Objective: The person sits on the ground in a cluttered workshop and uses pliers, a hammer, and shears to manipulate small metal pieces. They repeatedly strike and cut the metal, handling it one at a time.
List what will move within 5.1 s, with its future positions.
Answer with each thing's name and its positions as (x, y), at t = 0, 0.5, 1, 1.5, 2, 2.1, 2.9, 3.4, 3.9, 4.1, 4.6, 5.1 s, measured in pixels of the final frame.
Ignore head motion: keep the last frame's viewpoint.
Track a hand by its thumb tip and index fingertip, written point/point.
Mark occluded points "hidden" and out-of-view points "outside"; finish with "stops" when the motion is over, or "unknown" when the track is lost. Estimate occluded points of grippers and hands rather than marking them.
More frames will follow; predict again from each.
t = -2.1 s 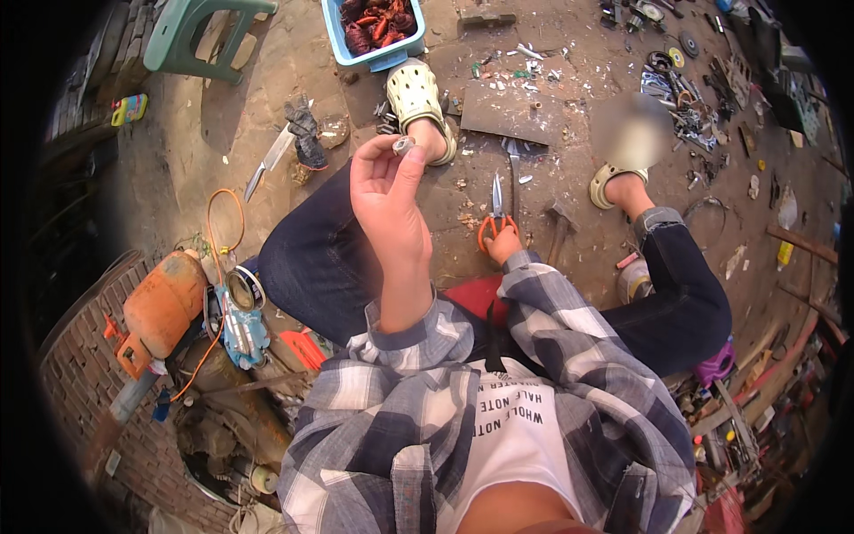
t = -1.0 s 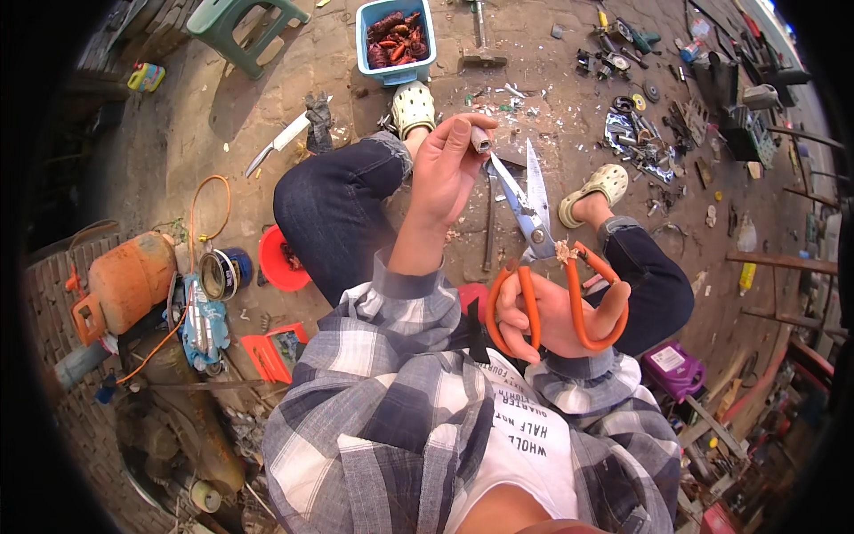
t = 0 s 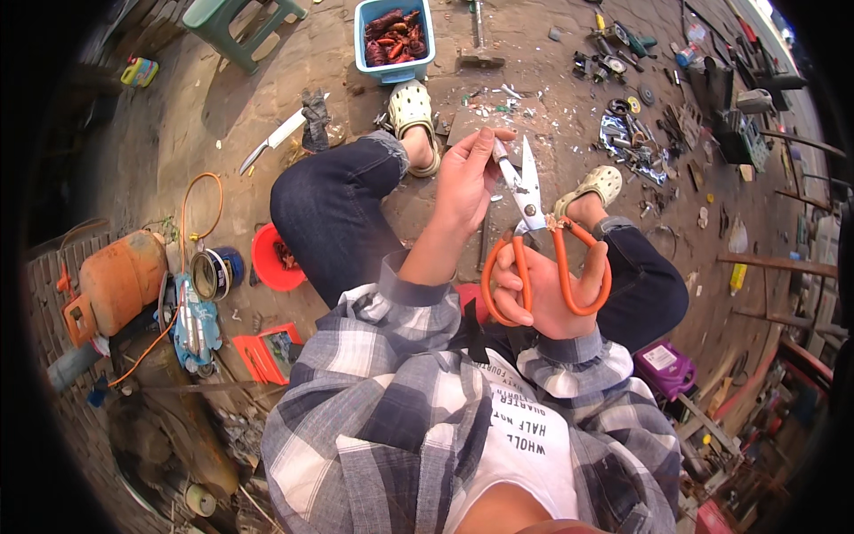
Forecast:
small metal tube: (498, 150) (478, 148) (482, 147) (486, 154) (484, 153) (482, 155) (486, 156) (489, 156) (490, 150) stops
left hand: (482, 130)/(507, 135) (457, 128)/(482, 136) (466, 127)/(489, 132) (471, 132)/(490, 148) (470, 130)/(483, 149) (469, 129)/(479, 150) (473, 127)/(481, 152) (478, 130)/(480, 161) (473, 127)/(490, 146) stops
right hand: (619, 242)/(507, 274) (606, 238)/(499, 267) (602, 233)/(503, 261) (587, 237)/(495, 263) (586, 230)/(500, 259) (586, 231)/(495, 258) (587, 231)/(498, 260) (556, 241)/(491, 265) (588, 235)/(498, 264) (588, 233)/(501, 262) (586, 229)/(495, 261) (583, 223)/(500, 257)

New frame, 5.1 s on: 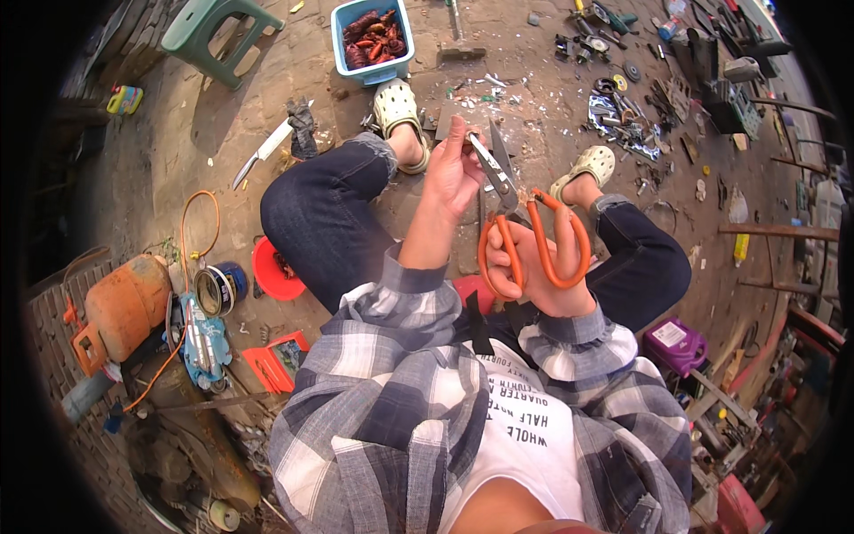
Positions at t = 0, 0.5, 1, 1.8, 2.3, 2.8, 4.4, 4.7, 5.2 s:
orange-handled shears: (515, 206) (517, 203) (529, 192) (556, 208) (555, 206) (570, 211) (509, 231) stops
small metal tube: (471, 138) (471, 137) (475, 137) (471, 159) (474, 154) (501, 186) (482, 172) stops
left hand: (451, 117)/(473, 133) (456, 120)/(471, 136) (461, 127)/(470, 130) (495, 171)/(479, 140) (498, 156)/(491, 128) (491, 171)/(504, 172) (477, 149)/(488, 159) (483, 153)/(494, 162) (482, 154)/(489, 161)
right hand: (573, 203)/(492, 245) (576, 199)/(497, 242) (587, 192)/(512, 224) (600, 211)/(543, 231) (598, 210)/(540, 235) (604, 216)/(548, 240) (545, 227)/(490, 264) stops

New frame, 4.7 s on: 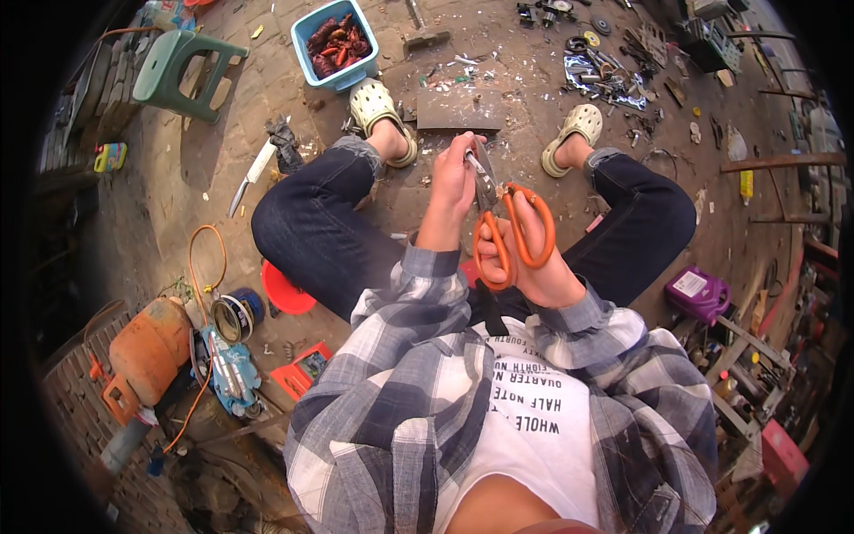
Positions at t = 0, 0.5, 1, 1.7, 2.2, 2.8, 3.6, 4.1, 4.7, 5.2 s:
orange-handled shears: (495, 202) (496, 205) (501, 204) (499, 203) (502, 202) (500, 190) (496, 191) (498, 189) (495, 191) (502, 182)
left hand: (462, 132)/(475, 139) (461, 133)/(470, 139) (464, 136)/(478, 145) (464, 137)/(479, 144) (455, 130)/(464, 157) (456, 131)/(484, 147) (455, 129)/(479, 144) (453, 129)/(470, 132) stops
right hand: (527, 194)/(484, 239) (528, 196)/(485, 242) (532, 195)/(491, 238) (528, 194)/(486, 240) (533, 196)/(492, 240) (536, 175)/(488, 221) (527, 180)/(483, 222) (530, 181)/(487, 225) (526, 182)/(484, 226) (540, 172)/(490, 214)

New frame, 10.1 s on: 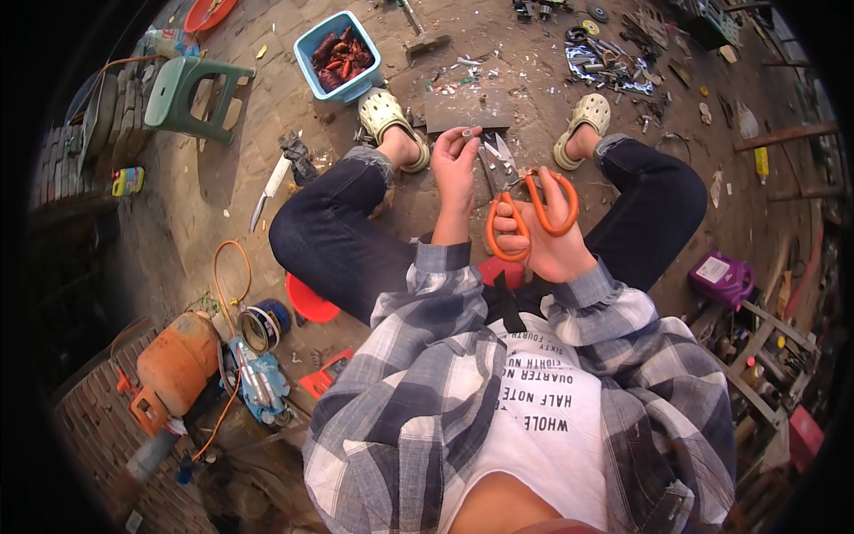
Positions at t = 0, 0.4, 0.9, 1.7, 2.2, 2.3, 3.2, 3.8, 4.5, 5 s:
orange-handled shears: (516, 182) (517, 183) (546, 185) (526, 122) stops
small metal tube: (468, 132) (476, 133) (477, 176) (480, 133) (490, 132) (490, 132) (490, 132) (487, 145) (487, 135) (480, 129)
wooden-handled hammer: hidden hidden (539, 251) (535, 226) (536, 205) (534, 180) (546, 114) (536, 136) (528, 137) (513, 146)
left hand: (477, 140)/(469, 127) (479, 141)/(472, 129) (481, 182)/(473, 179) (487, 125)/(480, 120) (469, 136)/(468, 137) (458, 144)/(465, 150) (460, 130)/(454, 135) (483, 130)/(471, 121) (489, 129)/(469, 116) (438, 142)/(424, 139)
right hand: (546, 168)/(503, 209) (550, 171)/(509, 216) (537, 169)/(527, 189) (529, 205)/(543, 216) (540, 185)/(526, 201) (540, 165)/(526, 183) (537, 114)/(526, 135) (531, 134)/(522, 158) (521, 138)/(517, 159) (504, 147)/(506, 168)

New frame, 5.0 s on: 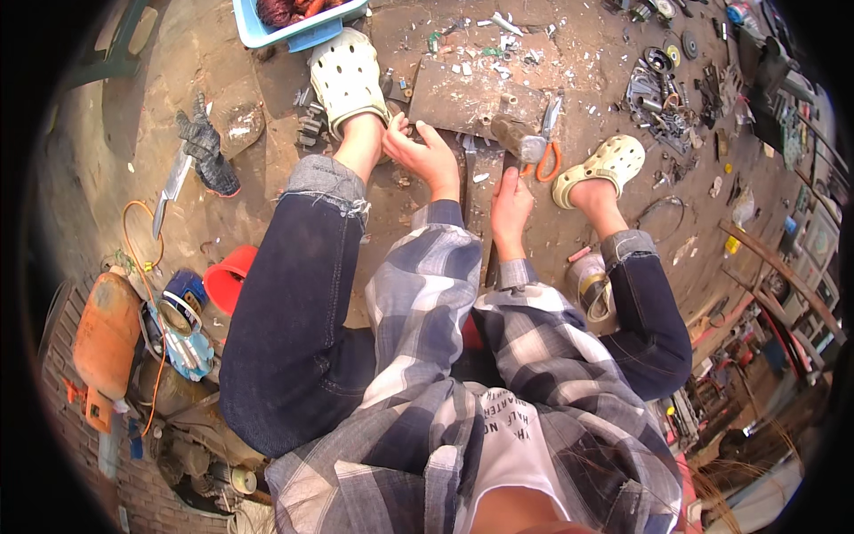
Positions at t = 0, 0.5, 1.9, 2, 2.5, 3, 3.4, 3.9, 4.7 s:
orange-handled shears: (546, 139) (546, 139) (546, 139) (546, 139) (542, 140) (552, 151) (607, 285) (556, 404) (558, 406)
small metal tube: (479, 116) (475, 113) (493, 98) (488, 97) (472, 93) (445, 75) (505, 140) (505, 224) (511, 218)
wooden-handled hammer: (514, 158) (510, 164) (486, 212) (486, 212) (486, 212) (486, 212) (486, 212) hidden hidden
left hand: (419, 126)/(400, 116) (414, 133)/(400, 124) (475, 92)/(491, 90) (473, 92)/(488, 90) (458, 91)/(472, 90) (428, 73)/(440, 72) (489, 130)/(504, 138) (487, 213)/(507, 213) (497, 209)/(509, 203)
right hand: (507, 170)/(497, 192) (506, 172)/(492, 195) (509, 192)/(517, 198) (516, 182)/(526, 187) (526, 155)/(549, 157) (537, 153)/(546, 161) (629, 255)/(561, 273) (599, 336)/(513, 379) (601, 340)/(511, 377)

